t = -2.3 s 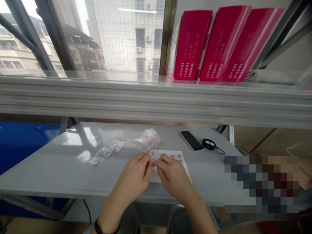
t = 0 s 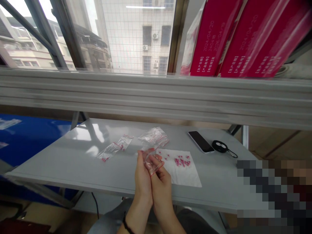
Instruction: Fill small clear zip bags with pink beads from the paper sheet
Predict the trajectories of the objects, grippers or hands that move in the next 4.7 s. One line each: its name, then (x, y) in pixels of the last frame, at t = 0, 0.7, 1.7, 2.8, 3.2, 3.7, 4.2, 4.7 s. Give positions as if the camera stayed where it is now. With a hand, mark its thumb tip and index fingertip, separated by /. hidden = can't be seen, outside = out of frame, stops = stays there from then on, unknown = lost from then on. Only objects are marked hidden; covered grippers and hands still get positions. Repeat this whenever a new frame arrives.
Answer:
small clear zip bag: (153, 162) (155, 164) (158, 164) (158, 162) (147, 161) (140, 143) (142, 141) (142, 141)
left hand: (141, 149)/(154, 152) (142, 149)/(155, 152) (141, 149)/(152, 150) (143, 149)/(155, 154) (141, 155)/(144, 153) (139, 139)/(138, 140) (143, 129)/(139, 129) (132, 140)/(133, 140)
right hand: (148, 165)/(148, 156) (146, 166)/(148, 155) (149, 166)/(151, 156) (150, 164)/(148, 157) (154, 159)/(148, 160) (180, 145)/(178, 148) (181, 148)/(179, 152) (179, 148)/(177, 152)

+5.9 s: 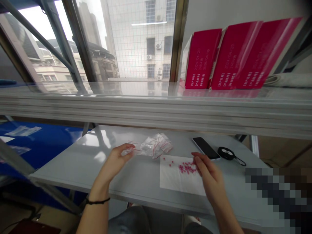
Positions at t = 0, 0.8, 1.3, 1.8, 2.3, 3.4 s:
small clear zip bag: (133, 150) (175, 164) (179, 167) (178, 173) (175, 173) (174, 172)
left hand: (133, 153)/(134, 148) (169, 164)/(174, 162) (180, 166)/(186, 171) (178, 166)/(181, 177) (168, 166)/(174, 173) (170, 169)/(171, 179)

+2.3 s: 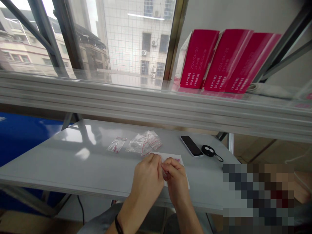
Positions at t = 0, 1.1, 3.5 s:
small clear zip bag: (163, 169) (161, 168) (145, 163)
left hand: (157, 162)/(162, 169) (159, 165)/(158, 175) (134, 151)/(143, 154)
right hand: (163, 164)/(168, 173) (161, 173)/(156, 181) (143, 167)/(143, 156)

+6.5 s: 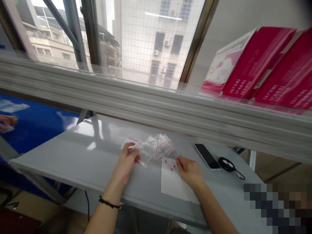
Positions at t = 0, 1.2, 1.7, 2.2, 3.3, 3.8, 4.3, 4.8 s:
small clear zip bag: (142, 155) (155, 164) stops
small clear zip bag: (127, 144) (131, 143) (159, 156) (178, 175) (178, 180) (174, 179) stops
left hand: (140, 150)/(136, 145) (128, 148)/(127, 141) (154, 161)/(153, 147) (169, 176)/(174, 164) (178, 174)/(181, 186) (171, 175)/(170, 187) (176, 174)/(172, 189) (177, 167)/(179, 170)
right hand: (177, 160)/(179, 166) (196, 156)/(191, 155) (205, 184)/(205, 186) (187, 176)/(185, 181) (178, 180)/(181, 189) (180, 183)/(174, 188) (175, 181)/(173, 190) (175, 175)/(173, 184)

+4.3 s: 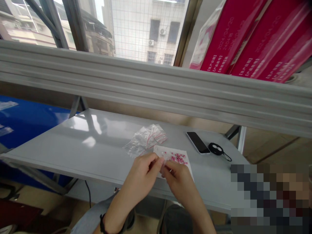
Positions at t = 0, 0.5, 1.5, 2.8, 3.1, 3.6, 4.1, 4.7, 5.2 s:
small clear zip bag: (163, 162) (161, 162) (146, 159) (150, 160) (150, 160) (149, 159) (150, 162) (149, 162) (151, 158)
left hand: (162, 158)/(157, 172) (163, 152)/(166, 155) (134, 145)/(141, 145) (140, 147)/(148, 145) (138, 147)/(149, 146) (140, 148)/(148, 146) (140, 148)/(150, 146) (139, 145)/(152, 146) (142, 143)/(154, 145)
right hand: (163, 165)/(160, 173) (161, 159)/(159, 167) (147, 162)/(145, 155) (147, 162)/(149, 151) (146, 164)/(149, 153) (147, 165)/(150, 153) (147, 165)/(150, 152) (144, 166)/(143, 156) (148, 161)/(146, 155)

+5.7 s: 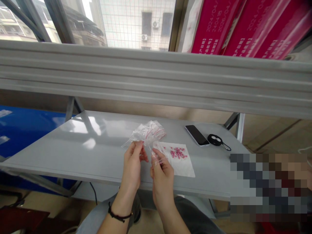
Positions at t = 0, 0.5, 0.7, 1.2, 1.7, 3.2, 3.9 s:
small clear zip bag: (152, 151) (150, 151) (151, 151) (150, 151) (148, 151) (147, 157) (150, 157)
left hand: (143, 142)/(143, 149) (142, 142)/(143, 147) (143, 141)/(144, 146) (141, 140)/(142, 148) (140, 140)/(138, 150) (138, 143)/(148, 147) (141, 142)/(149, 142)
right hand: (154, 156)/(152, 149) (152, 157)/(150, 150) (151, 156)/(150, 150) (151, 156)/(149, 150) (149, 157)/(148, 151) (143, 161)/(139, 157) (145, 159)/(144, 152)

